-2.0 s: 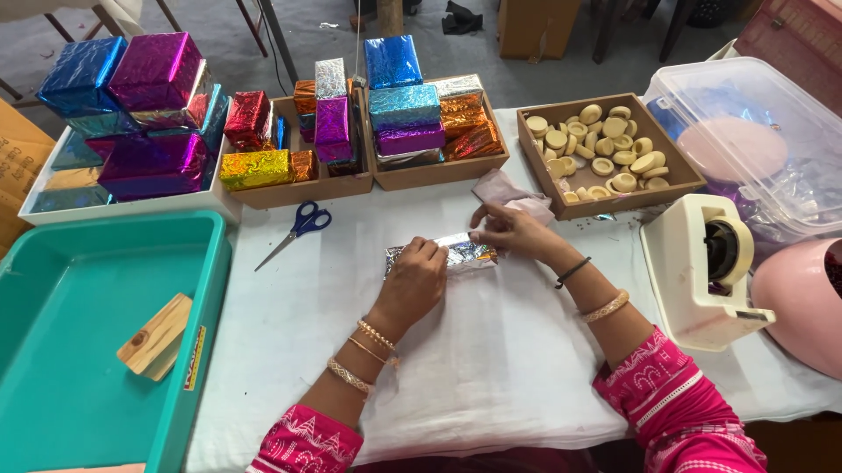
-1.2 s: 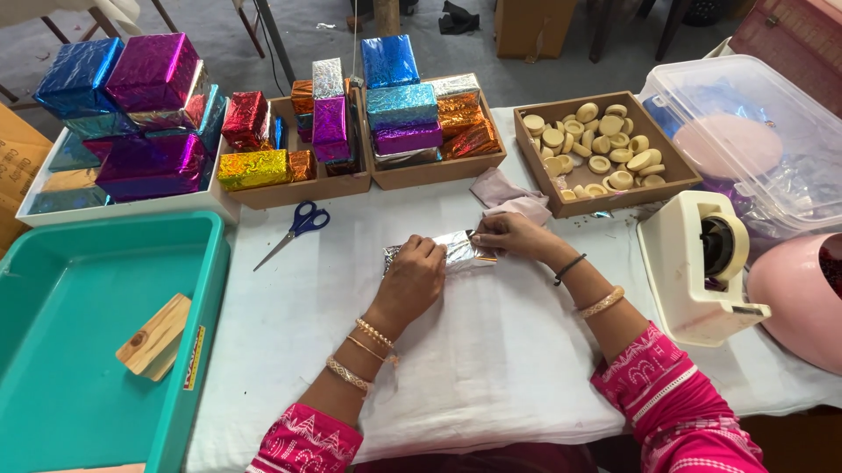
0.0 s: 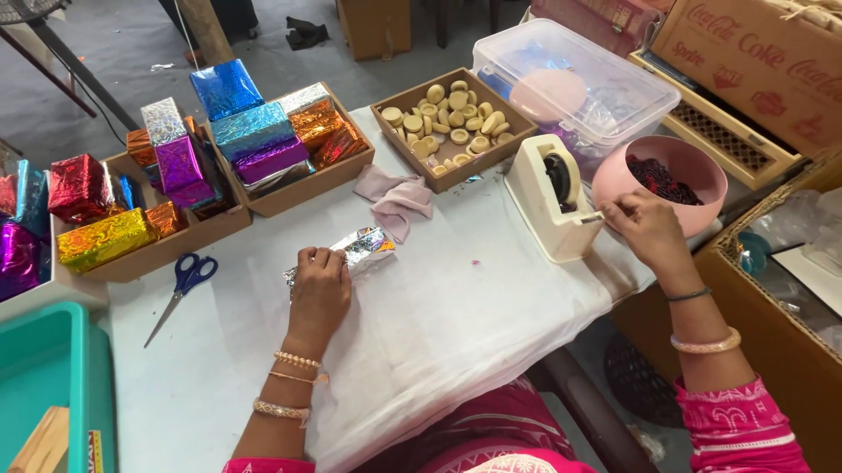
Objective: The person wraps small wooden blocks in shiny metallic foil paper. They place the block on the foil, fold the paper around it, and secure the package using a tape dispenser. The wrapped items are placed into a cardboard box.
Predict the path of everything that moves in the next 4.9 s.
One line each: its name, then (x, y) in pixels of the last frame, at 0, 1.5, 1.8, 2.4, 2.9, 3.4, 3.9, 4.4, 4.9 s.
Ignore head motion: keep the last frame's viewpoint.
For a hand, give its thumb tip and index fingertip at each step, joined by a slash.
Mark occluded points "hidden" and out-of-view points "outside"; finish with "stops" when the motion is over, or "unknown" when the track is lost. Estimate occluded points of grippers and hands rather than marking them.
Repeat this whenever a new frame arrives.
left hand: (346, 268)/(342, 251) (345, 268)/(341, 258) (345, 268)/(341, 256) (345, 269)/(342, 256) (347, 270)/(343, 263) (344, 270)/(342, 267) (345, 270)/(342, 261) (345, 271)/(339, 255) (311, 260)/(311, 249)
right hand: (605, 205)/(612, 206) (598, 224)/(619, 207) (593, 233)/(601, 230) (483, 243)/(487, 239) (349, 248)/(357, 241) (358, 250)/(360, 237) (362, 247)/(357, 222) (362, 236)/(356, 232) (336, 240)/(331, 234)

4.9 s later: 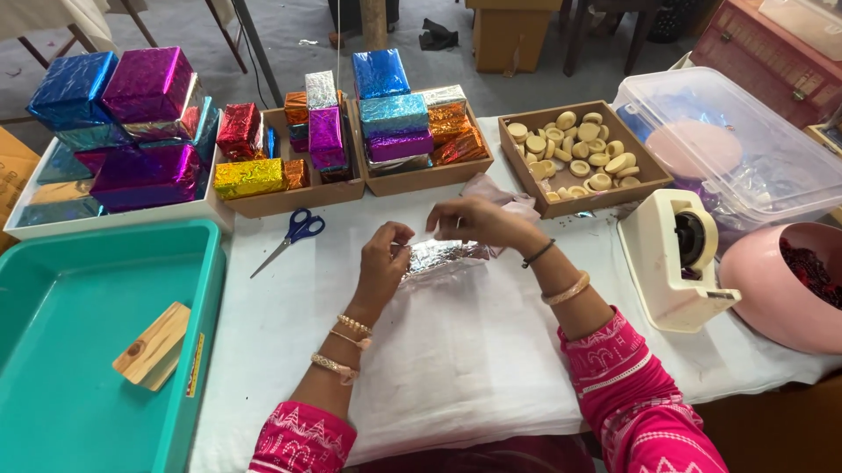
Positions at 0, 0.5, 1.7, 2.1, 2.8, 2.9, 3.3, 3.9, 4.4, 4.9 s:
block wrapped in silver foil: (437, 258) (422, 262) (420, 230) (417, 242) (424, 247) stops
left hand: (407, 247)/(410, 236) (419, 257)/(408, 239) (431, 253)/(398, 211) (435, 262)/(408, 214) (425, 241)/(426, 220) (424, 233)/(421, 222) (427, 227)/(423, 224) (425, 224)/(422, 223) (414, 237)/(397, 233) (411, 235)/(408, 229)
right hand: (437, 235)/(434, 228) (426, 261)/(420, 250) (435, 239)/(447, 206) (429, 248)/(428, 213) (431, 243)/(431, 219) (430, 244)/(431, 221) (434, 235)/(439, 216) (427, 242)/(429, 228) (424, 230)/(427, 219) (418, 233)/(418, 210)

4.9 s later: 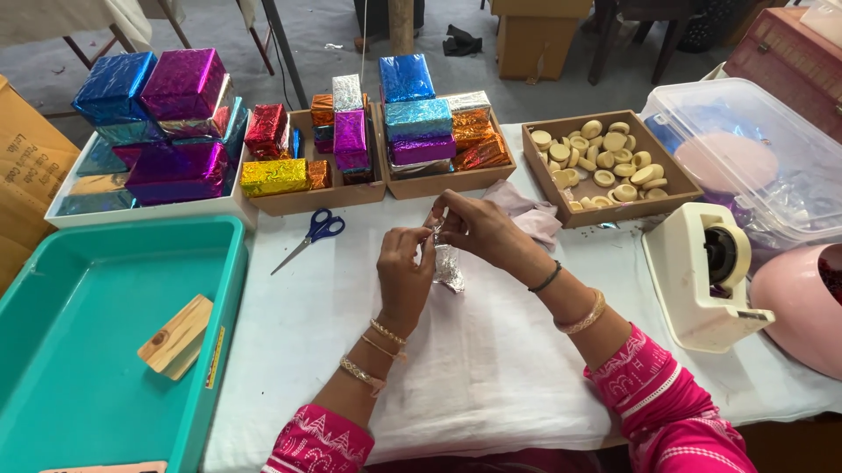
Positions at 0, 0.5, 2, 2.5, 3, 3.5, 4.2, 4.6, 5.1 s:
left hand: (430, 240)/(428, 233) (436, 246)/(436, 231) (439, 251)/(437, 221) (436, 249)/(443, 236) (437, 253)/(446, 240) stops
right hand: (438, 238)/(440, 215) (446, 220)/(452, 206) (444, 246)/(446, 231) (450, 256)/(449, 242) outside unknown

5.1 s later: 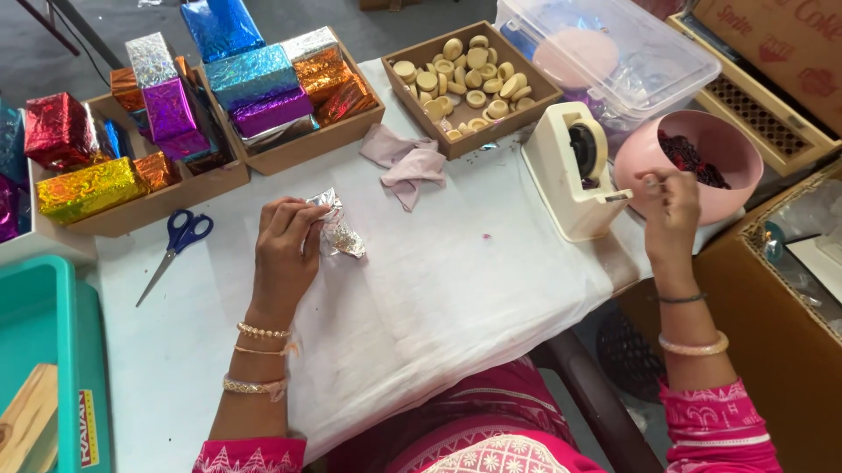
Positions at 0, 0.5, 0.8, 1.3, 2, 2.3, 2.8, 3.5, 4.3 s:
right hand: (645, 176)/(639, 177) (613, 179)/(610, 181) (610, 184)/(614, 182) (616, 183)/(618, 180) (616, 209)/(633, 202) (616, 211)/(620, 212) (608, 218)/(613, 220) (362, 204)/(376, 200) (322, 206)/(329, 188)

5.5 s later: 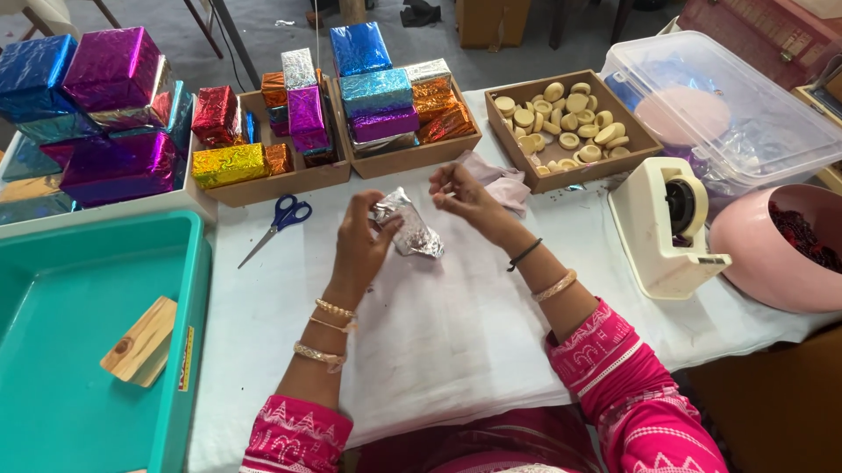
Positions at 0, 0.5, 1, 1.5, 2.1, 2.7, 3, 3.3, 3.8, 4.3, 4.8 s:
block wrapped in silver foil: (407, 223) (415, 198) (410, 225) (414, 231) (416, 234) (418, 230) (418, 228) (418, 230) (411, 232) stops
left hand: (401, 220)/(381, 196) (400, 227)/(386, 199) (420, 238)/(410, 208) (423, 240)/(417, 207) (423, 242)/(418, 209) (426, 241)/(421, 211) (427, 238)/(423, 211) (425, 231)/(420, 214) (409, 220)/(406, 217) stops
right hand: (436, 198)/(433, 182) (440, 201)/(435, 170) (427, 214)/(421, 200) (422, 220)/(418, 208) (422, 221)/(420, 210) (427, 211)/(426, 197) (429, 211)/(429, 193) (427, 209)/(429, 201) (421, 222)/(426, 200) (418, 225)/(429, 199) (412, 232)/(418, 211)

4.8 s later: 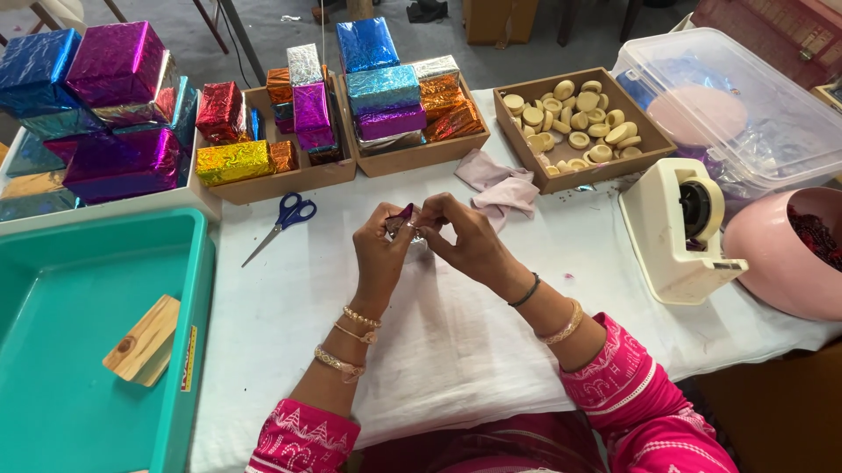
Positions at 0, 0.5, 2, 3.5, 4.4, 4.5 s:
left hand: (417, 214)/(412, 218) (396, 225)/(387, 218) (424, 238)/(421, 219) (422, 239)/(420, 219) (406, 231)/(406, 197) (409, 232)/(412, 203)
right hand: (419, 233)/(425, 211) (422, 227)/(424, 212) (428, 192)/(426, 192) (424, 212)/(417, 188) (424, 230)/(419, 200) (426, 229)/(420, 201)

